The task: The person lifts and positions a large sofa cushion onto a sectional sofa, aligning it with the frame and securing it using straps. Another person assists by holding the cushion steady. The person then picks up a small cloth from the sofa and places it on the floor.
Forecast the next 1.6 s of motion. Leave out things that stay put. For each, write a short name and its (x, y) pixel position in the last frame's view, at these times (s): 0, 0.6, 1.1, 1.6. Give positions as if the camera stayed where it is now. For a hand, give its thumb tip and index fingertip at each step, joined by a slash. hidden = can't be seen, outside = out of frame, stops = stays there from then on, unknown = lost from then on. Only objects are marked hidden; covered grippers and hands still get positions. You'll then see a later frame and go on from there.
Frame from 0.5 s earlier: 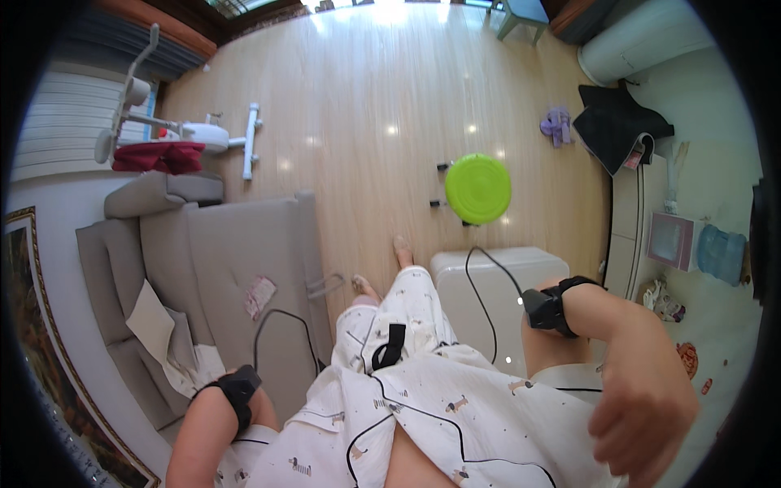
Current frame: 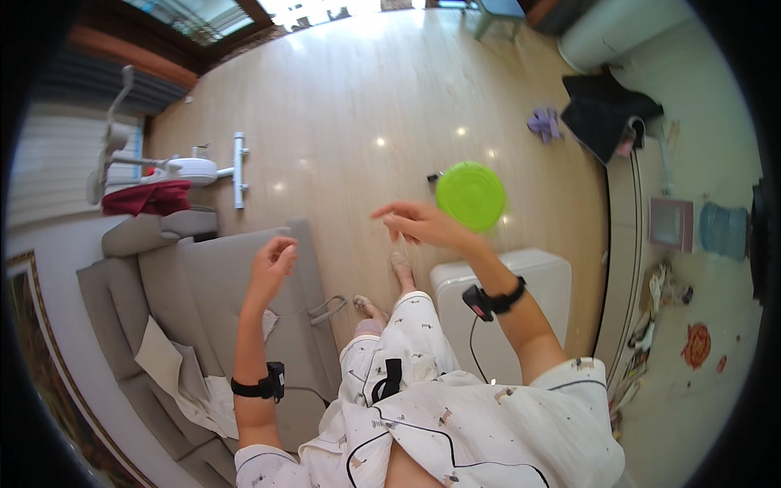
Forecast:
green round rolling stool: (470, 196) (470, 196) (444, 201) (366, 233)
left hand: (292, 251)/(296, 247) (291, 293)/(284, 289) (286, 293)/(266, 276) (283, 289)/(270, 268)
right hand: (397, 229)/(388, 226) (451, 218)/(464, 204) (425, 226)/(437, 200) (368, 269)/(361, 246)

